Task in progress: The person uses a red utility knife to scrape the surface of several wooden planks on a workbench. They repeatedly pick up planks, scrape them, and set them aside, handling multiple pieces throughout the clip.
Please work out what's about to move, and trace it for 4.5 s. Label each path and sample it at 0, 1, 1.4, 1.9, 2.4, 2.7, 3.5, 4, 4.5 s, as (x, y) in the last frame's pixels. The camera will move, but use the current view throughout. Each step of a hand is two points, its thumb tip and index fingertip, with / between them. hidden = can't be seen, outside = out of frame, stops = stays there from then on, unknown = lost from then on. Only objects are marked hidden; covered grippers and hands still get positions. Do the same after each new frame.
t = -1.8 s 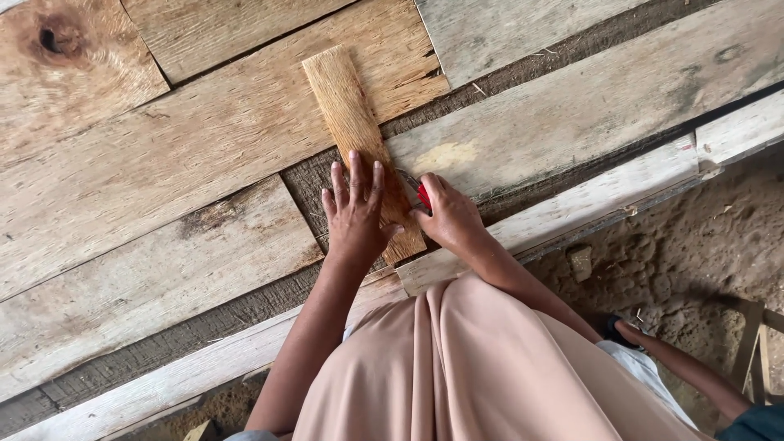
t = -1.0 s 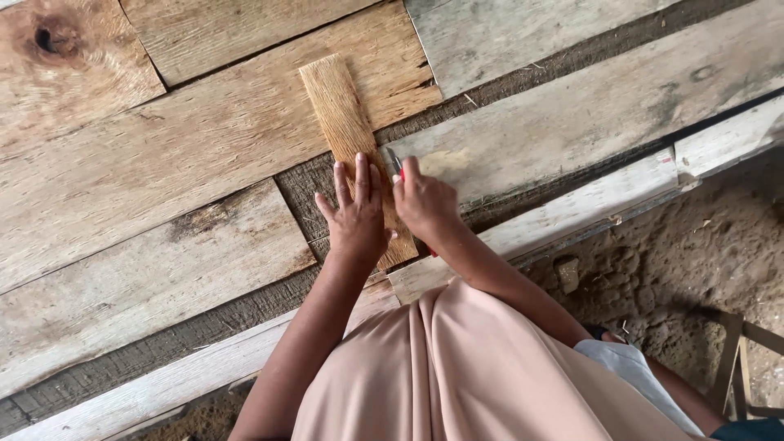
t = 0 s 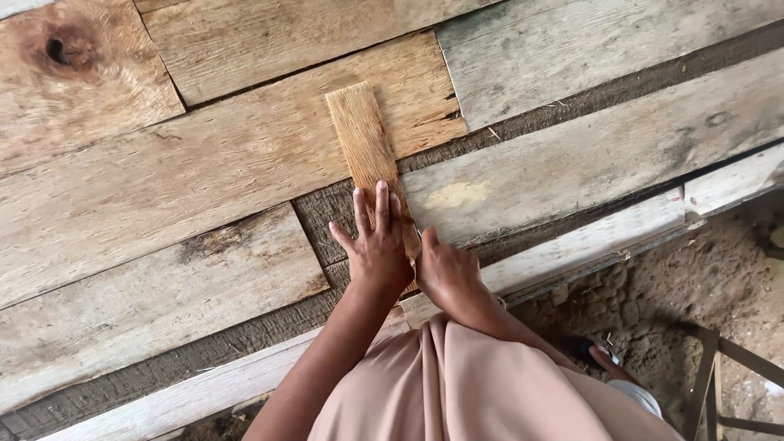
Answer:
red utility knife: (420, 234) (430, 276) (416, 197) (412, 215) (424, 255) (428, 269) (407, 194) (416, 229) (429, 272)
left hand: (387, 262)/(394, 198) (398, 263)/(395, 197) stops
right hand: (424, 253)/(429, 240) (437, 295)/(439, 291) (418, 212)/(422, 203) (414, 227)/(420, 213) (427, 271)/(433, 259) (432, 284)/(434, 275) (410, 205)/(413, 197) (426, 252)/(428, 235) (435, 287)/(436, 282)

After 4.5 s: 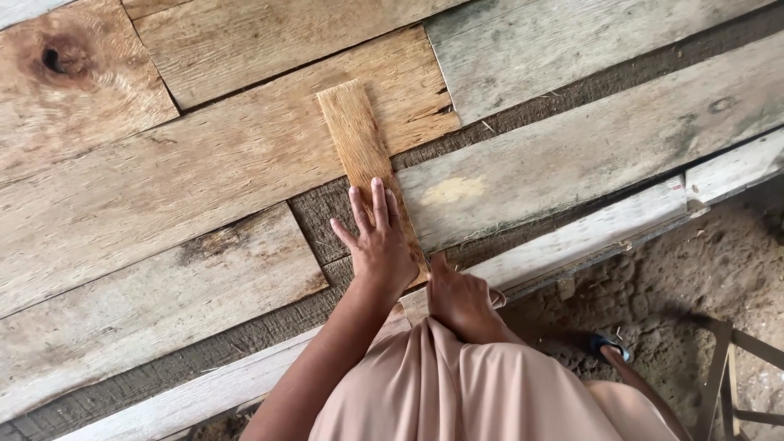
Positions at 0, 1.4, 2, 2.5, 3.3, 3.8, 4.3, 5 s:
red utility knife: (429, 265) (404, 187) (424, 253) (430, 268) (427, 245) (437, 218) (456, 207) (489, 158)
short orange-brown wood strip: (370, 174) (372, 178) (369, 180) (369, 180) (388, 197) (408, 197) (378, 191) (326, 205)
long grey plank with yellow patch: (595, 145) (595, 145) (595, 145) (595, 145) (595, 145) (595, 145) (595, 145) (654, 152)
left hand: (401, 257)/(388, 192) (402, 256)/(389, 193) (390, 255)/(388, 194) (395, 264)/(390, 192) (395, 248)/(358, 210) (382, 236)/(359, 212) (384, 230)/(360, 225) (397, 234)/(367, 222)
right hand: (435, 279)/(436, 275) (403, 204)/(411, 197) (426, 271)/(431, 261) (437, 286)/(440, 283) (400, 268)/(427, 246) (406, 246)/(437, 202) (432, 211)/(432, 181) (477, 168)/(472, 154)

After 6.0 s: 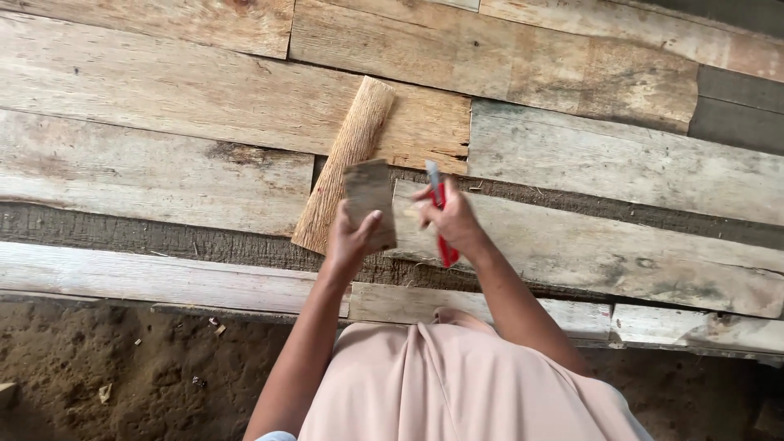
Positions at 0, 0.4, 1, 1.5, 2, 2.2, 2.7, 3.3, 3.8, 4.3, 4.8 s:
red utility knife: (441, 211) (436, 235) (484, 279) (497, 290) (477, 268) (451, 241) (512, 241) (532, 270) (534, 264) (511, 248) (489, 244)
short orange-brown wood strip: (343, 163) (344, 160) (482, 143) stops
long grey plank with yellow patch: (594, 249) (594, 249) (606, 251) (598, 251) (563, 218) (561, 220) (557, 226) (577, 229) (580, 228) (567, 232) (535, 229)
small grey wood offcut: (370, 205) (408, 257) (416, 258) (416, 258) (416, 258) (387, 241) (470, 289) stops
left hand: (389, 215)/(372, 201) (355, 206)/(318, 163) (444, 201)/(454, 182) (451, 209)/(451, 196) (386, 228)/(365, 191) (369, 221)/(368, 206) (425, 251)/(422, 207) (435, 258)/(448, 216) (429, 258)/(450, 218) (416, 258)/(438, 220) (389, 254)/(410, 218)
right hand: (423, 208)/(431, 194) (425, 251)/(429, 242) (478, 260)/(484, 263) (492, 270)/(507, 275) (465, 251)/(476, 253) (430, 239)/(443, 232) (504, 244)/(512, 243) (529, 283)/(529, 283) (519, 264)/(528, 268) (507, 256)/(514, 257) (488, 252)/(493, 251)

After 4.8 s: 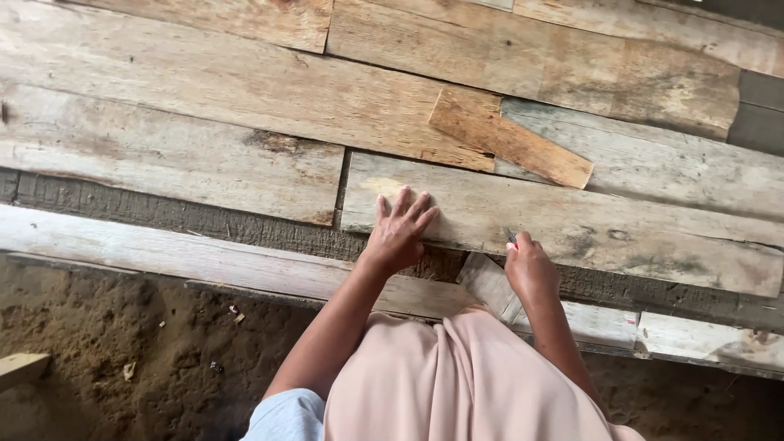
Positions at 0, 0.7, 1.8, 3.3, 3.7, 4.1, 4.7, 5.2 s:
red utility knife: (512, 241) (505, 238) (506, 252) (569, 213) (477, 204) (475, 216) (498, 247) (533, 223)
long grey plank with yellow patch: (561, 225) (549, 219) (551, 222) (543, 220) (535, 213) stops
left hand: (412, 244)/(434, 210) (429, 236)/(430, 202) (455, 216)/(445, 174) (445, 211)/(442, 191) (457, 193)/(427, 163) (458, 191)/(426, 163) (486, 201)/(457, 170) (497, 213)/(480, 182)
right hand: (511, 249)/(516, 249) (503, 246)/(508, 246) (496, 259)/(504, 262) (556, 219)/(558, 214) (485, 212)/(486, 209) (487, 226)/(485, 225) (512, 257)/(508, 255) (538, 234)/(539, 232)

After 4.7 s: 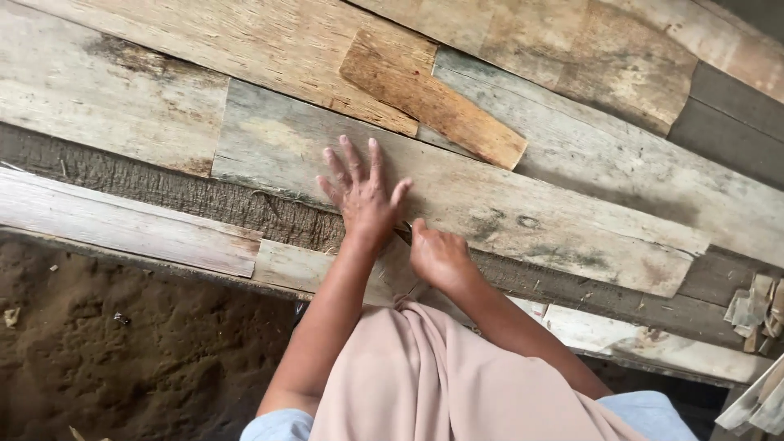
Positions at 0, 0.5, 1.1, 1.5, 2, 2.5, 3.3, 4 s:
red utility knife: (409, 228) (447, 206) (475, 255) (483, 261) (483, 230) (445, 197) (399, 212) (410, 198)
long grey plank with yellow patch: (457, 192) (457, 192) (457, 192) (457, 192) (476, 200) (474, 199) (436, 190) (436, 190)
left hand: (400, 175)/(369, 134) (412, 189)/(397, 151) (431, 200)/(401, 148) (405, 192)/(398, 151) (371, 175)/(347, 140) (364, 175)/(345, 135) (373, 191)/(360, 145) (394, 189)/(354, 136)
right hand: (421, 241)/(419, 238) (449, 220)/(453, 217) (484, 269)/(478, 264) (488, 270)/(489, 268) (476, 234)/(477, 203) (440, 208)/(447, 203) (399, 217)/(407, 218) (412, 199)/(417, 204)

